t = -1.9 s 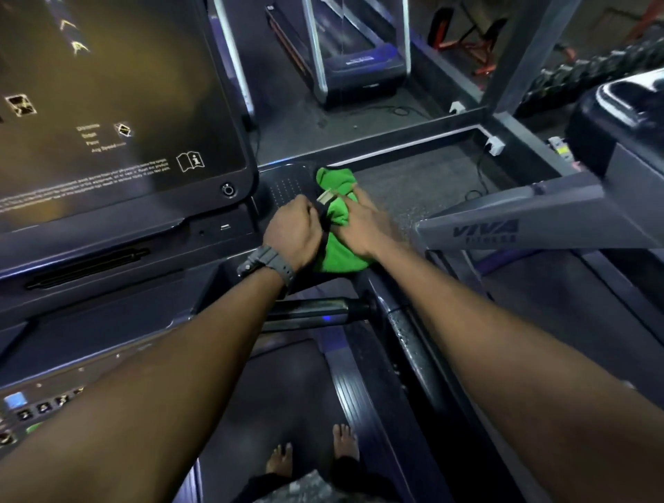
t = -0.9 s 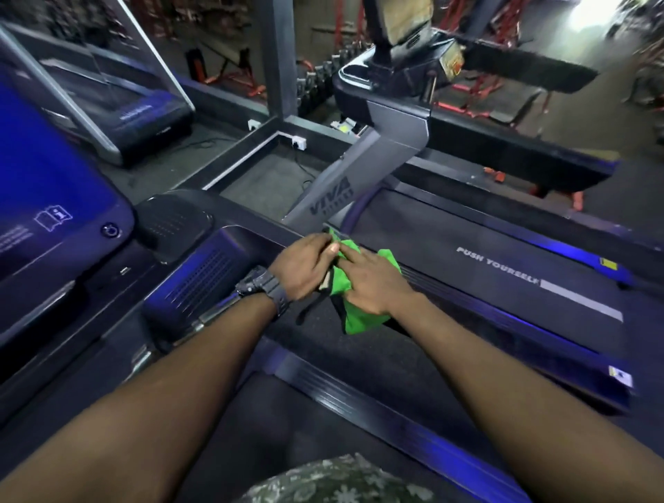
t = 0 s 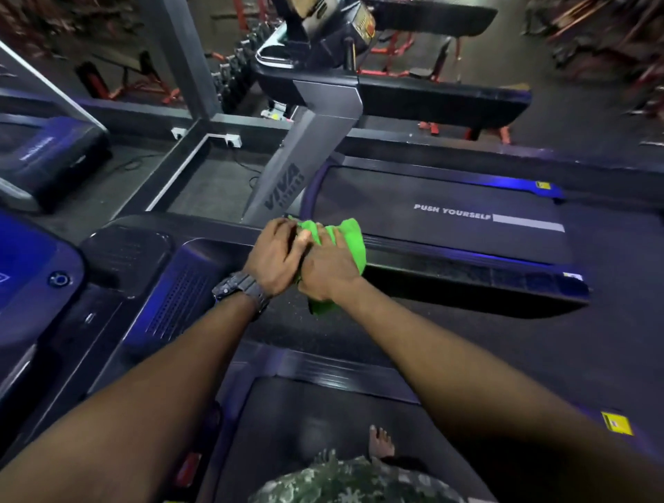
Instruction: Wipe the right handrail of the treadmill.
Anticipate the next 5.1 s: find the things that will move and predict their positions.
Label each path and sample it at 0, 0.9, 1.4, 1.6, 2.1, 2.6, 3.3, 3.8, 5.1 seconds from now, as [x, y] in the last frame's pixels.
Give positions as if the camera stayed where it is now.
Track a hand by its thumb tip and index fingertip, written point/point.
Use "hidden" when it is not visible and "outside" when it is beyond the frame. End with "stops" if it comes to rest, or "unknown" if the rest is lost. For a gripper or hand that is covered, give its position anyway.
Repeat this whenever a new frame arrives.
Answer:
green and grey cleaning cloth: [332, 257] [435, 286] [475, 293] [531, 303] [528, 302] [450, 285] [492, 283] [581, 309] [349, 267]
left hand: [308, 231]/[298, 229] [407, 304]/[388, 260] [463, 308]/[437, 265] [478, 313]/[449, 272] [462, 311]/[451, 270] [401, 294]/[397, 266] [356, 287]/[354, 259] [441, 314]/[437, 279] [303, 277]/[297, 253]
right hand: [301, 274]/[301, 234] [404, 298]/[413, 251] [459, 310]/[451, 262] [511, 317]/[518, 265] [500, 313]/[508, 265] [435, 304]/[432, 259] [471, 316]/[473, 266] [556, 329]/[568, 280] [345, 284]/[323, 248]

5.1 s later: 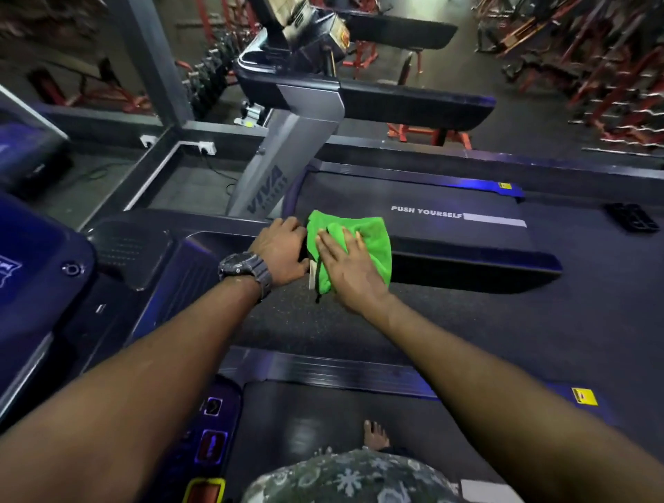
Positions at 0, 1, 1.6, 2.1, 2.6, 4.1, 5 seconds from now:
green and grey cleaning cloth: [350, 251] [325, 268] [347, 259] [385, 276] [447, 286] [433, 275] [309, 244]
left hand: [307, 263]/[299, 241] [272, 271]/[270, 254] [316, 265]/[309, 245] [359, 252]/[340, 247] [413, 264]/[383, 256] [376, 269]/[372, 240] [267, 262]/[257, 247]
right hand: [347, 267]/[324, 235] [322, 285]/[304, 273] [349, 295]/[341, 290] [406, 299]/[389, 288] [473, 305]/[453, 292] [432, 293]/[411, 278] [299, 262]/[286, 257]

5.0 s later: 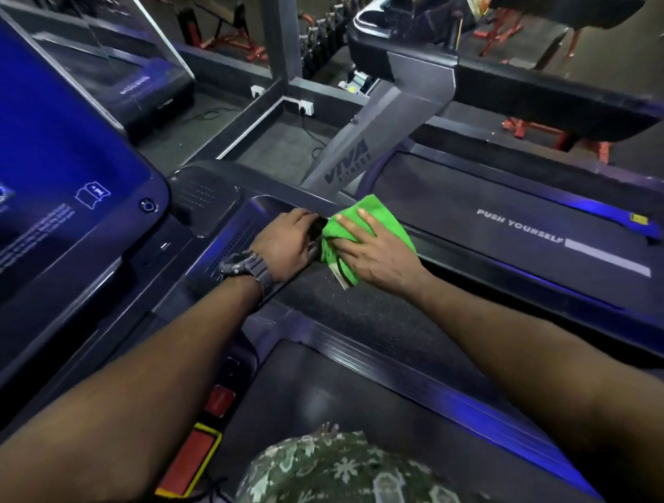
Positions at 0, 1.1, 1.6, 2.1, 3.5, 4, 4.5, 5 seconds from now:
green and grey cleaning cloth: [366, 236] [402, 255] [522, 303] outside [600, 360] [536, 348] [483, 328] [421, 294]
left hand: [317, 244]/[314, 225] [378, 243]/[376, 236] [471, 299]/[474, 277] [545, 342]/[556, 301] [636, 372]/[627, 332] [537, 331]/[569, 316] [437, 288]/[480, 273] [372, 273]/[418, 252]
right hand: [349, 252]/[340, 243] [401, 262]/[408, 234] [548, 335]/[555, 304] outside [599, 362]/[578, 329] [553, 357]/[544, 325] [497, 339]/[495, 314] [426, 301]/[412, 277]

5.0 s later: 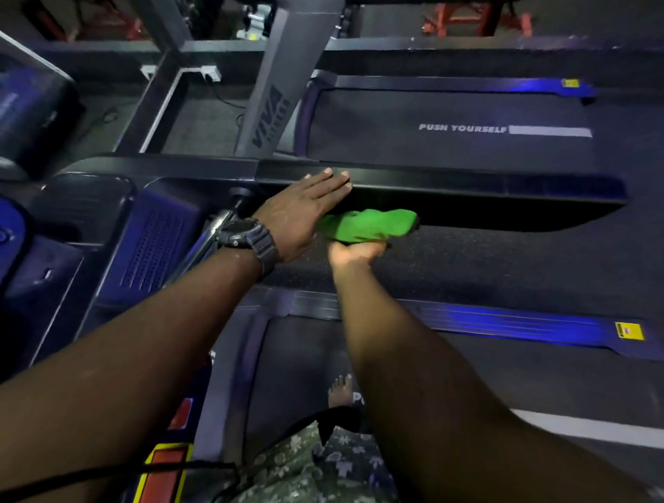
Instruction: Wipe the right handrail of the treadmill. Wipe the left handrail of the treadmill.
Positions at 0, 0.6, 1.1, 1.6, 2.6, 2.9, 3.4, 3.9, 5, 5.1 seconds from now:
green and grey cleaning cloth: [367, 225] [336, 227] [426, 228] [530, 232] [594, 184] [579, 181] [548, 171] [533, 165] [522, 154] [540, 165]
left hand: [303, 222]/[343, 182] [270, 221]/[302, 178] [383, 220]/[394, 187] [531, 224]/[481, 194] [583, 198]/[526, 176] [549, 199]/[500, 196] [593, 170]/[544, 169] [587, 168]/[541, 172] [622, 106]/[569, 117] [633, 106]/[574, 122]
right hand: [375, 231]/[352, 211] [356, 224]/[336, 211] [440, 232]/[421, 205] [576, 229]/[544, 213] [596, 154]/[561, 176] [579, 157]/[547, 182] [548, 156]/[527, 181] [565, 168]/[522, 174] [551, 165]/[516, 183] [564, 176]/[533, 189]

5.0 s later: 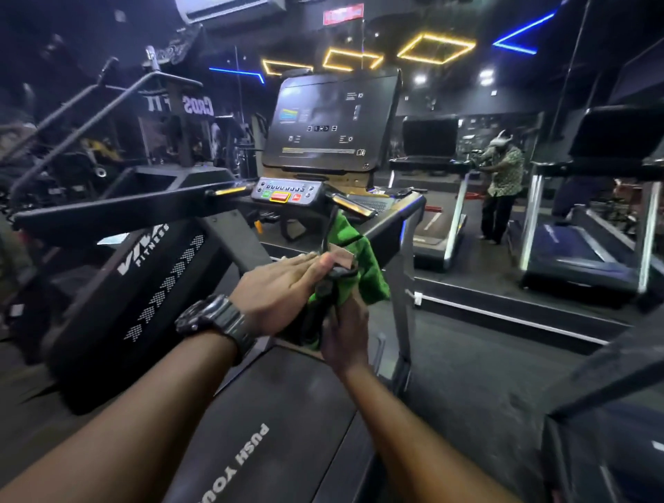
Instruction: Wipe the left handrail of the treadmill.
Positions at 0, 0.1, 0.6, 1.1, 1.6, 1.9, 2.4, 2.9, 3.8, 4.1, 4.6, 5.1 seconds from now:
green and grey cleaning cloth: [344, 275] [329, 292] [324, 295] [330, 291] [331, 293] [337, 288] [347, 287] [367, 260] [388, 240] [396, 231] [398, 228] [405, 216]
left hand: [330, 254]/[345, 247] [322, 251]/[337, 247] [319, 277]/[316, 258] [317, 266]/[312, 266] [313, 277]/[316, 248] [320, 268]/[318, 271] [345, 261]/[336, 252] [370, 254]/[356, 237] [402, 229]/[374, 239] [409, 228]/[369, 233] [408, 228]/[365, 229] [402, 230]/[364, 225]
right hand: [324, 294]/[324, 281] [311, 318]/[313, 299] [314, 307]/[314, 292] [324, 298]/[323, 289] [316, 313]/[316, 301] [327, 300]/[330, 278] [322, 294]/[326, 275] [351, 254]/[369, 244] [375, 258]/[371, 250] [387, 243]/[387, 229] [386, 225]/[391, 229] [405, 217]/[407, 217]

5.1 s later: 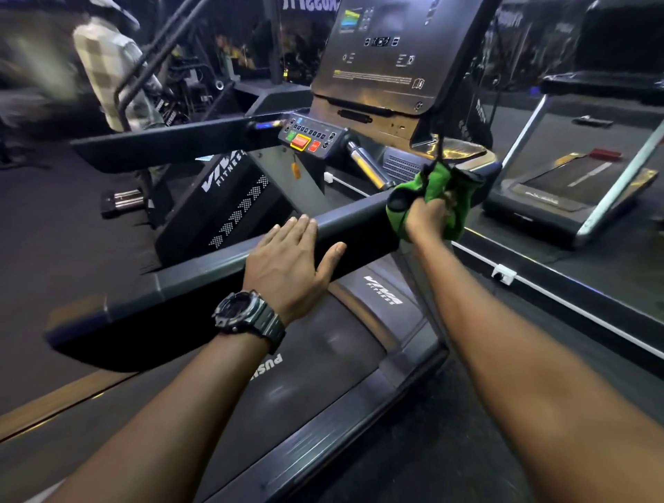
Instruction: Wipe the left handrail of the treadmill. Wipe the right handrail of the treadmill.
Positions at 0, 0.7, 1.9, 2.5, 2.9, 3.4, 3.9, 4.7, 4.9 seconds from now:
green and grey cleaning cloth: [432, 199] [330, 270] [154, 354] [236, 332] [347, 275] [311, 207] [280, 244] hidden hidden
left hand: [339, 245]/[311, 220] [281, 268]/[279, 239] [33, 363]/[84, 329] [169, 305]/[174, 285] [275, 275]/[268, 244] [298, 260]/[285, 246] [279, 258]/[259, 272] unknown
right hand: [425, 202]/[439, 200] [293, 314]/[301, 281] [117, 363]/[164, 332] [257, 310]/[217, 297] [366, 248]/[351, 253] [301, 234]/[305, 198] [279, 249]/[278, 233] unknown

